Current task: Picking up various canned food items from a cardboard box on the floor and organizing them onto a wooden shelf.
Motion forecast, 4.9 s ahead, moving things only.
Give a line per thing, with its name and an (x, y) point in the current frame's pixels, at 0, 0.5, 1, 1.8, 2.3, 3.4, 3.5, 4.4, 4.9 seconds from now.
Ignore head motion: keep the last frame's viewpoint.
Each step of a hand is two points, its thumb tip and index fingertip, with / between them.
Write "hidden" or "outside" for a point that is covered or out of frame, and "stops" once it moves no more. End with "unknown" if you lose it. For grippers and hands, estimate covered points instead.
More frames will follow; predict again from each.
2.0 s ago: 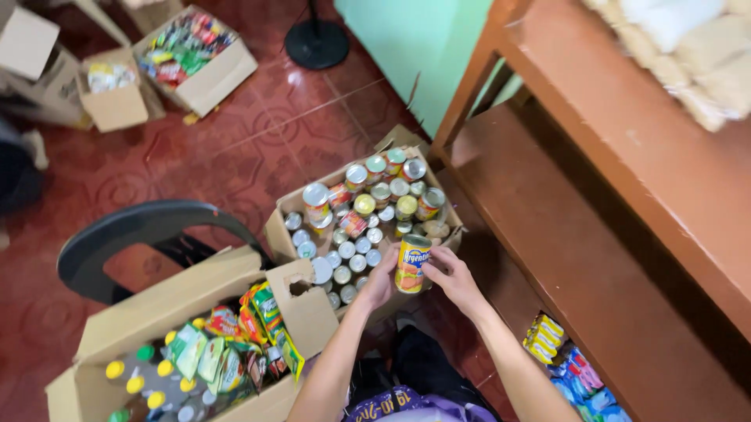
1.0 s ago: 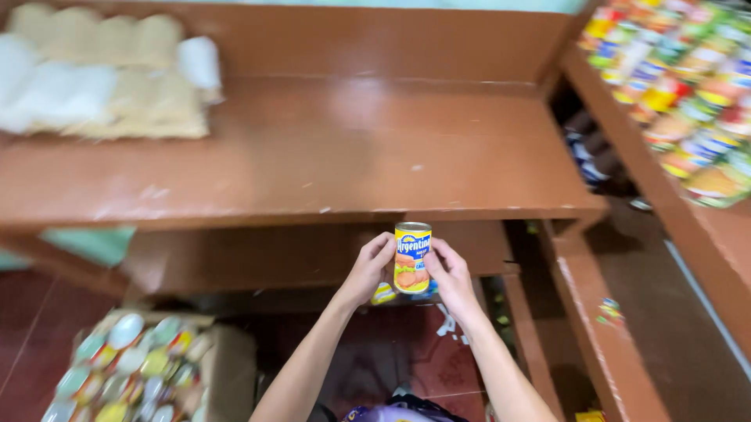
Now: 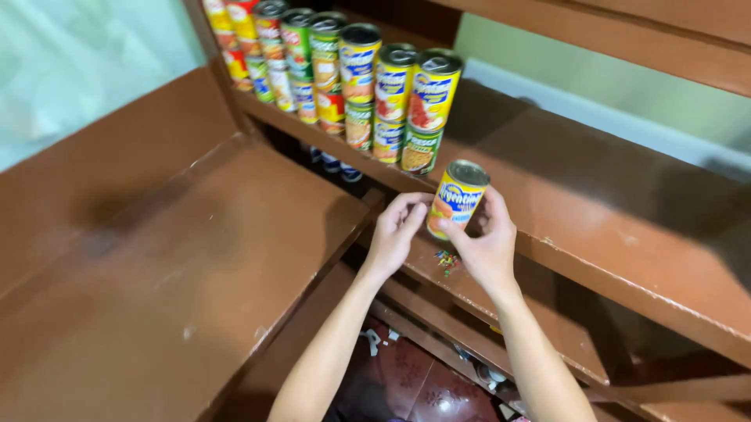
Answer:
yellow Argentina meat loaf can: (456, 200) (456, 162) (457, 165) (454, 163) (452, 163) (453, 160) (453, 160) hidden hidden
left hand: (423, 207)/(431, 199) (440, 220)/(432, 183) (435, 222)/(427, 184) (437, 230)/(424, 185) (439, 232)/(424, 185) (331, 293)/(337, 286) (313, 314)/(317, 308) outside outside
right hand: (438, 222)/(469, 184) (440, 181)/(481, 152) (434, 194)/(479, 146) (437, 196)/(480, 142) (438, 198)/(476, 143) (342, 316)/(345, 296) (326, 337)/(323, 318) outside outside

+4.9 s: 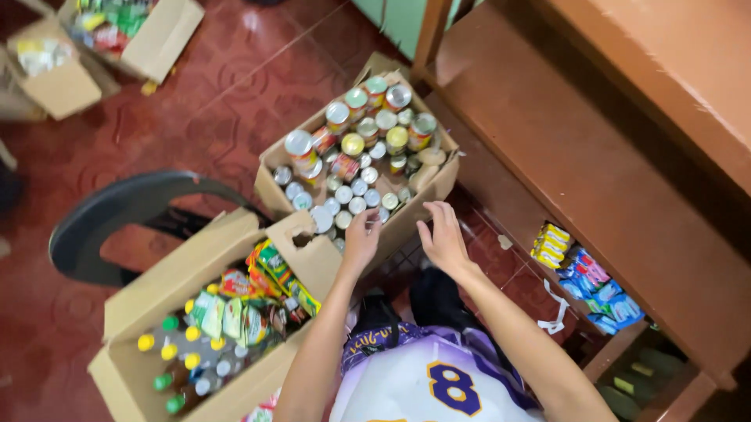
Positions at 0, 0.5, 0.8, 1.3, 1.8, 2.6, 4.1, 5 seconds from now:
green Fresca tuna can: hidden (360, 209) (360, 209) (351, 189) (358, 189) (375, 197) (720, 375) outside
left hand: (379, 221)/(376, 211) (357, 209)/(350, 198) (341, 202)/(333, 192) (338, 194)/(334, 183) (340, 192)/(338, 179) (351, 193)/(357, 195) (735, 399)/outside outside
right hand: (420, 223)/(427, 203) (382, 192)/(383, 177) (359, 183)/(358, 169) (345, 183)/(344, 165) (344, 184)/(348, 167) (372, 173)/(364, 163) outside outside

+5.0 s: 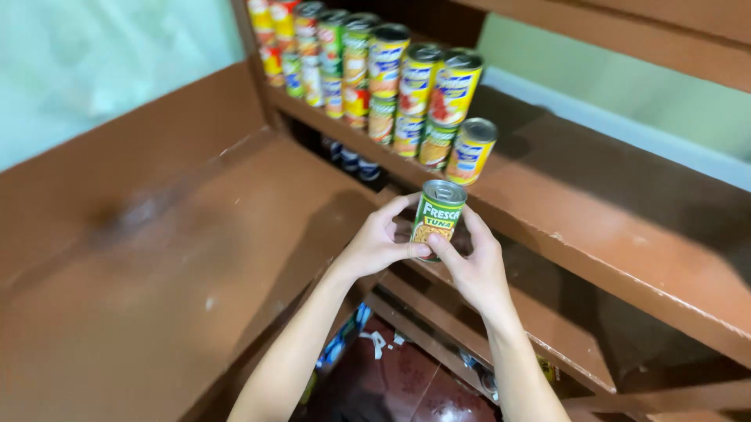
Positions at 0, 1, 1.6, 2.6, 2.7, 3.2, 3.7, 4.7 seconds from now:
yellow Argentina meat loaf can: (471, 151) (471, 151) (471, 151) (471, 151) (471, 151) (450, 166) (455, 162) (467, 153)
green Fresca tuna can: (438, 219) (485, 109) (486, 115) (478, 118) (477, 118) (480, 107) stops
left hand: (428, 251)/(426, 194) (427, 160)/(437, 130) (434, 177)/(439, 140) (434, 188)/(439, 140) (434, 189)/(438, 141) (432, 195)/(430, 149) (433, 208)/(432, 164) (398, 275)/(402, 269)
right hand: (430, 236)/(445, 200) (474, 128)/(502, 97) (475, 132)/(505, 106) (456, 146)/(486, 122) (454, 146)/(485, 122) (451, 162)/(483, 134) (445, 168)/(484, 136) (412, 285)/(418, 266)

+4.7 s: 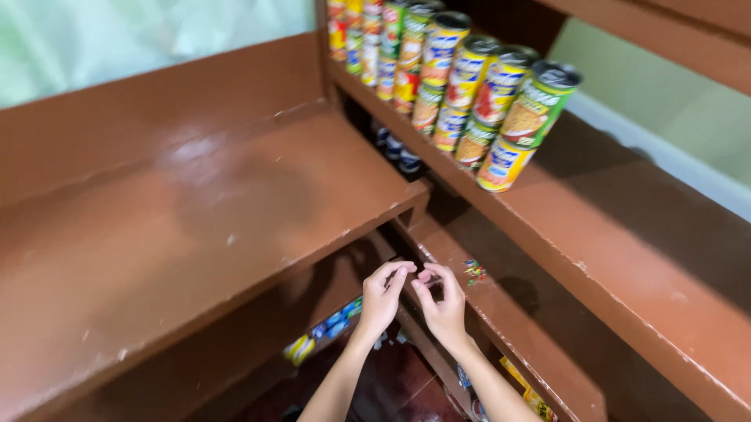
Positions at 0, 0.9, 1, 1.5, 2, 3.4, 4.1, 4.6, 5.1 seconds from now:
left hand: (404, 269)/(410, 264) outside outside outside outside outside outside outside outside
right hand: (416, 283)/(426, 265) outside outside outside outside outside outside outside outside/(165, 404)

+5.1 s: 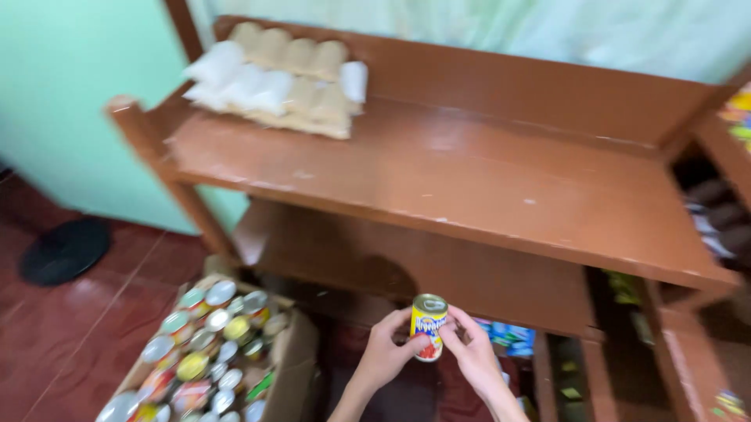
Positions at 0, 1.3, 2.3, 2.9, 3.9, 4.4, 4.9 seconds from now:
yellow Argentina corned beef can: (428, 327) outside outside outside outside outside hidden
left hand: (427, 341)/(424, 310) outside outside outside (680, 347)/(687, 344) (498, 307)/(497, 300) (339, 319)/(340, 310)
right hand: (442, 330)/(441, 308) outside outside outside (713, 366)/(746, 366) (504, 330)/(510, 312) (380, 321)/(380, 309)

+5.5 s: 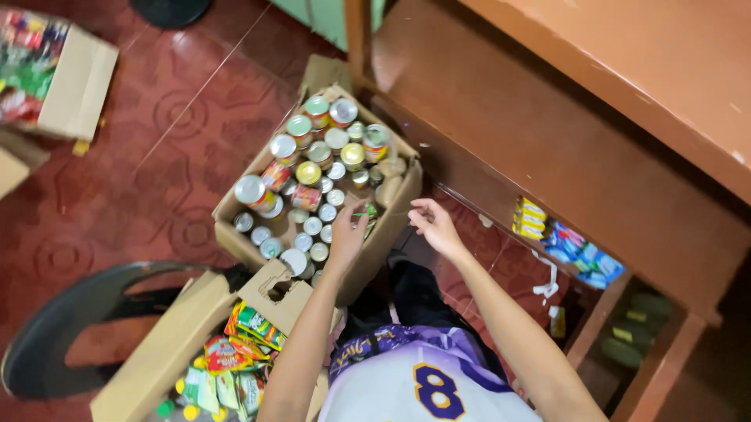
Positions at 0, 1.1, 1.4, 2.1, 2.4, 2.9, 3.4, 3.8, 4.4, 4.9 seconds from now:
red and yellow CDO karne norte can: hidden (319, 193) (323, 189) (337, 154) (380, 151) (501, 178) outside outside outside outside
left hand: (367, 215)/(364, 202) (325, 207)/(311, 193) (323, 206)/(314, 188) (328, 171)/(325, 152) (362, 158)/(371, 143) (486, 187)/(494, 162) (721, 305)/(742, 282) outside outside outside
right hand: (412, 213)/(411, 203) (324, 200)/(322, 181) (329, 198)/(329, 182) (342, 148)/(337, 132) (391, 155)/(393, 135) (515, 190)/(520, 177) outside outside outside outside

